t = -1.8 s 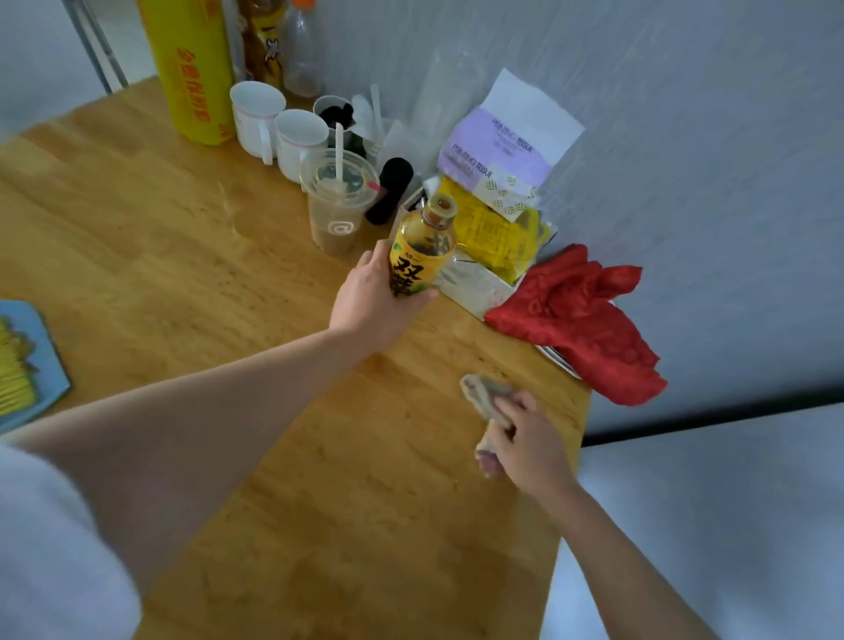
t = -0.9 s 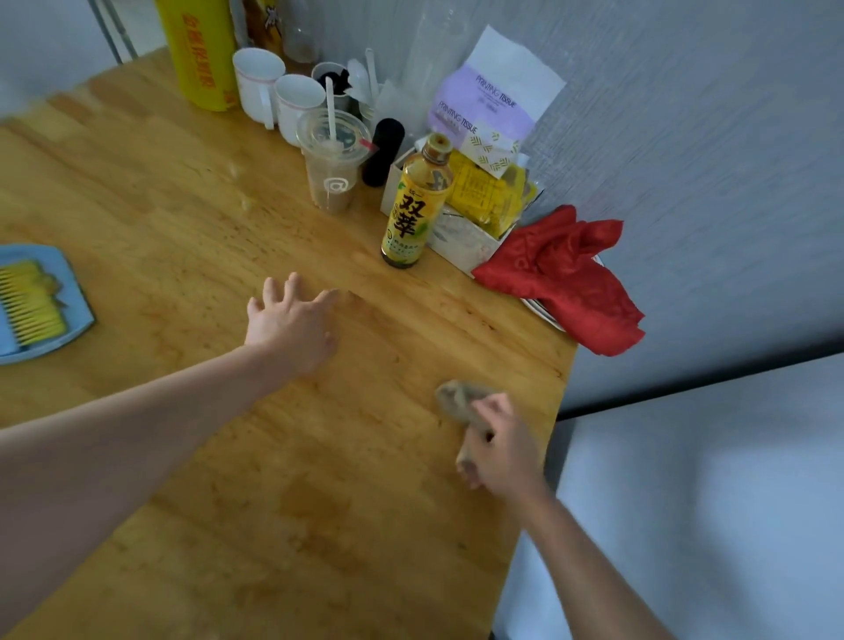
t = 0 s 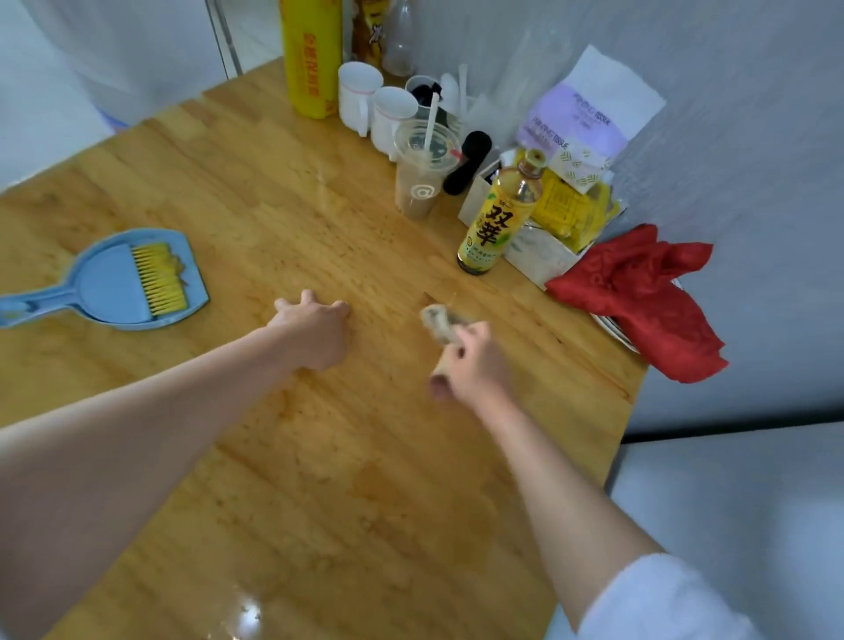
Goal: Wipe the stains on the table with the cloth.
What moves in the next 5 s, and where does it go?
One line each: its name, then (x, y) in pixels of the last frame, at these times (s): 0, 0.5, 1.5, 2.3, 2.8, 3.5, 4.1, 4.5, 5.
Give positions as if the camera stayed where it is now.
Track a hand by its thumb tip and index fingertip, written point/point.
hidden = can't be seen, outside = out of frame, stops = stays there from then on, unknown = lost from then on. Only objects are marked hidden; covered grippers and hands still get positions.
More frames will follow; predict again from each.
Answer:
beige cloth: (444, 330) (385, 303) (533, 441) (551, 484) (542, 542) outside (400, 531) (474, 473) (430, 386)
left hand: (320, 336)/(334, 311) (305, 328)/(339, 311) (353, 361)/(346, 305) (389, 456)/(387, 373) (389, 456)/(388, 373) (286, 506)/(310, 449) (224, 506)/(301, 454) (229, 448)/(249, 382) (230, 450)/(248, 380)
right hand: (453, 344)/(442, 336) (393, 322)/(387, 317) (544, 465)/(538, 450) (566, 502)/(548, 485) (557, 567)/(537, 546) outside (394, 563)/(385, 564) (472, 499)/(469, 495) (423, 412)/(427, 401)

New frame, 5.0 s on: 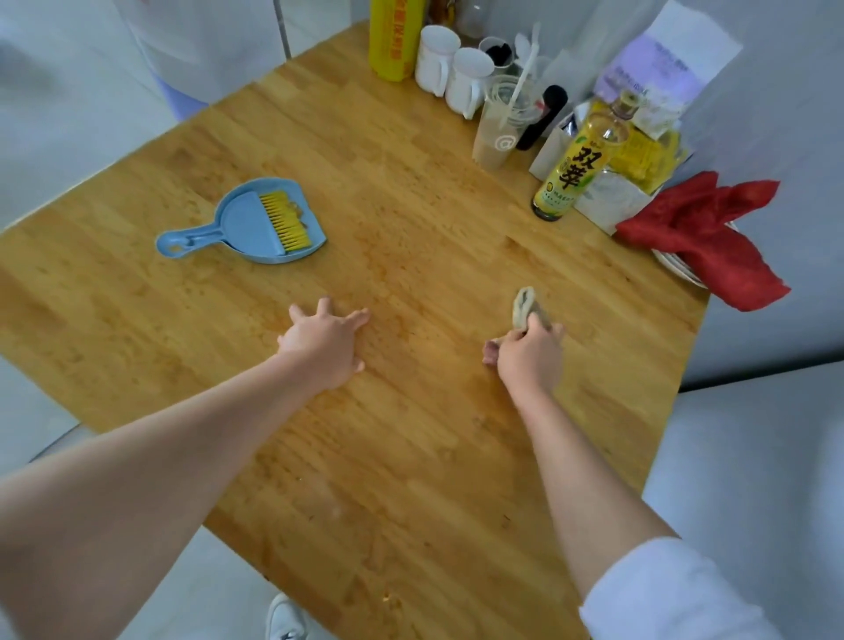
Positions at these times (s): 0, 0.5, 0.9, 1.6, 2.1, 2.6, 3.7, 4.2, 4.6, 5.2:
beige cloth: (525, 311) (453, 270) (529, 358) (487, 574) (607, 469) (606, 507) (435, 626) (405, 569) (347, 501) (377, 461)
left hand: (363, 362)/(370, 306) (323, 351)/(369, 308) (324, 346)/(361, 314) (448, 452)/(473, 395) (466, 483)/(488, 413) (467, 483)/(490, 413) (383, 440)/(418, 394) (381, 438)/(420, 394) (377, 434)/(420, 395) (361, 382)/(410, 379)
right hand: (520, 333)/(520, 327) (465, 292)/(455, 283) (540, 381)/(528, 372) (503, 601)/(485, 588) (624, 488)/(613, 469) (616, 531)/(606, 523) outside/(444, 624) (401, 613)/(391, 594) (349, 536)/(348, 514) (380, 487)/(377, 469)

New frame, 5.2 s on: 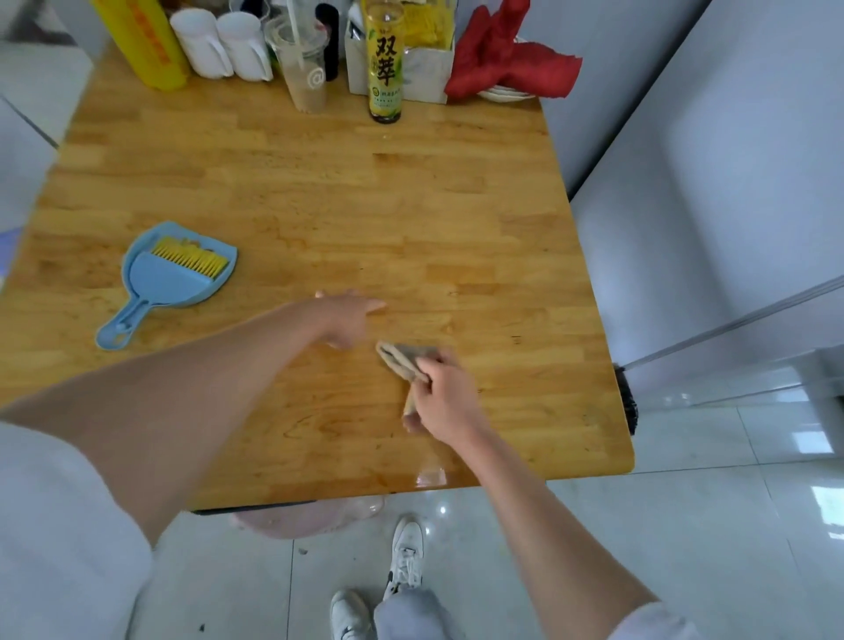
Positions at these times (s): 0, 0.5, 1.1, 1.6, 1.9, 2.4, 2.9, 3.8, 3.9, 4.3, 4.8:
beige cloth: (405, 363) (428, 397) (414, 411) (299, 291) (297, 291) (463, 345) (425, 406) (397, 430) (507, 413) (243, 426) (204, 432)
left hand: (351, 322)/(384, 298) (368, 428)/(379, 401) (378, 443)/(380, 442) (231, 251)/(229, 256) (196, 249)/(188, 257) (313, 312)/(335, 285) (317, 330)/(342, 299) (320, 335)/(342, 298) (319, 335)/(341, 298) (319, 331)/(343, 300) (250, 295)/(292, 271)
right hand: (420, 375)/(410, 369) (437, 415)/(432, 403) (422, 434)/(419, 407) (305, 300)/(305, 287) (304, 299)/(306, 287) (468, 360)/(469, 346) (434, 436)/(425, 406) (417, 459)/(407, 432) (509, 441)/(505, 410) (249, 461)/(247, 432) (206, 464)/(203, 437)

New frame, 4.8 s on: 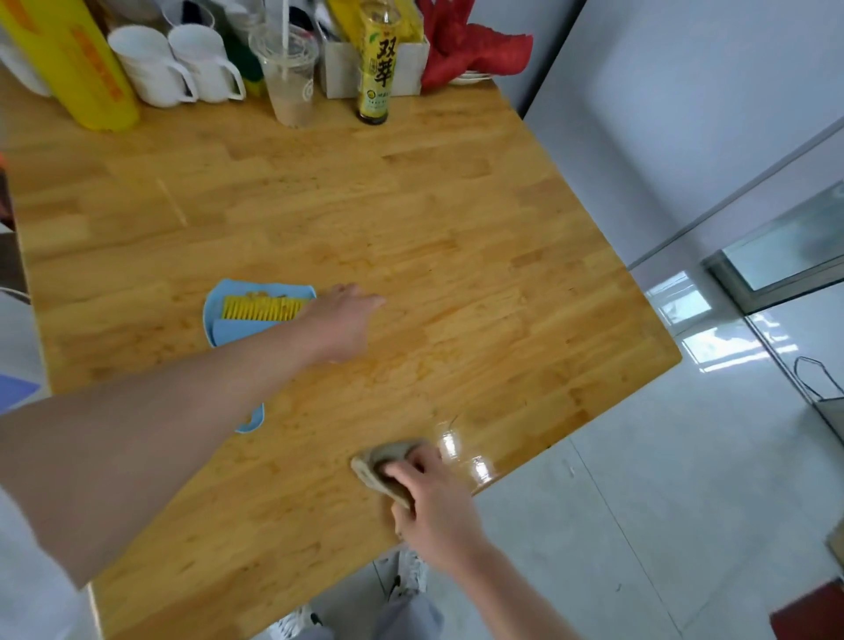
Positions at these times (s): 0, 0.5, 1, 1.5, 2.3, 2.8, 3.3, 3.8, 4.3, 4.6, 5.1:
beige cloth: (381, 468) (382, 399) (377, 343) (391, 302) (413, 336) (452, 358) (549, 350) (524, 365) (500, 425) (239, 539) (200, 580)
blue dustpan with yellow brush: (251, 314) (251, 314) (251, 314) (251, 314) (251, 314) (325, 300) (500, 276) (492, 278) stops
left hand: (358, 326)/(383, 291) (358, 268)/(359, 234) (342, 262)/(328, 221) (299, 236)/(327, 212) (319, 325)/(258, 255) (362, 325)/(311, 241) (521, 312)/(507, 225) (446, 294)/(431, 251) (264, 392)/(256, 329) (221, 450)/(240, 362) (213, 451)/(241, 360)
right hand: (401, 494)/(383, 473) (404, 415)/(385, 398) (399, 347)/(379, 332) (409, 294)/(393, 294) (418, 356)/(411, 340) (463, 369)/(453, 347) (557, 357)/(551, 341) (525, 384)/(527, 366) (501, 445)/(502, 427) (261, 566)/(247, 533) (224, 614)/(201, 586)

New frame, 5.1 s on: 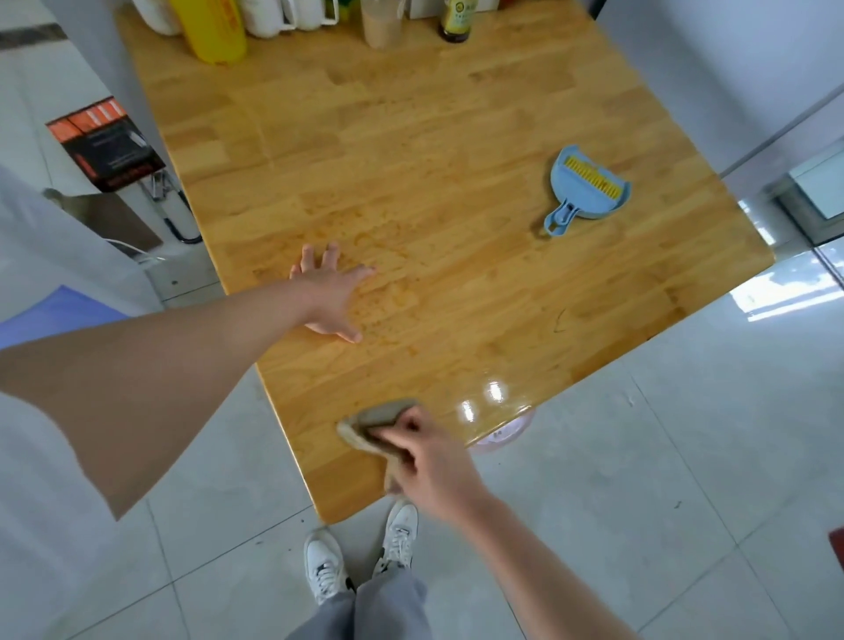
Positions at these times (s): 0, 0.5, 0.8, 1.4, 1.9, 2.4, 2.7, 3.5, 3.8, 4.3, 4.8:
beige cloth: (373, 430) (313, 445) (467, 356) (302, 468) (279, 378) (261, 341) (494, 307) (367, 284) (453, 242) (456, 291) (402, 270)
left hand: (362, 337)/(372, 262) (360, 336)/(370, 263) (360, 336)/(372, 262) (303, 265)/(308, 228) (283, 267)/(288, 207) (281, 270)/(282, 210) (281, 272)/(285, 202) (283, 269)/(285, 203) (287, 267)/(286, 197) (284, 269)/(285, 206) (266, 218)/(291, 206)
right hand: (396, 456)/(375, 435) (331, 485)/(313, 453) (472, 372)/(467, 354) (315, 503)/(301, 477) (290, 399)/(279, 377) (274, 362)/(264, 341) (469, 328)/(489, 313) (377, 308)/(368, 281) (430, 271)/(454, 238) (442, 312)/(456, 288) (393, 289)/(410, 262)

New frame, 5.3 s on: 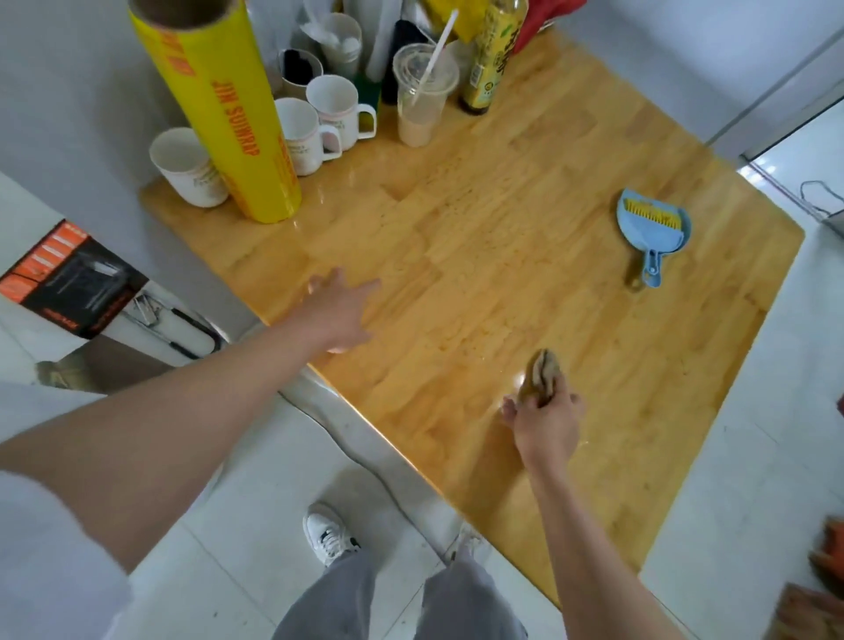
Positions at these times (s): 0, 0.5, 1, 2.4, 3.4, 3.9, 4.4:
beige cloth: (543, 376) (564, 346) (540, 313) (588, 243) (518, 186) (477, 168) (451, 183)
left hand: (376, 337)/(380, 280) (375, 343)/(380, 281) (373, 342)/(380, 280) (407, 275)/(387, 200) (407, 274)/(387, 202) (407, 273)/(388, 200) (407, 262)/(387, 201)
right hand: (531, 396)/(547, 365) (548, 367)/(562, 354) (509, 334)/(533, 316) (568, 252)/(581, 246) (509, 202)/(510, 190) (471, 192)/(474, 169) (459, 195)/(450, 184)

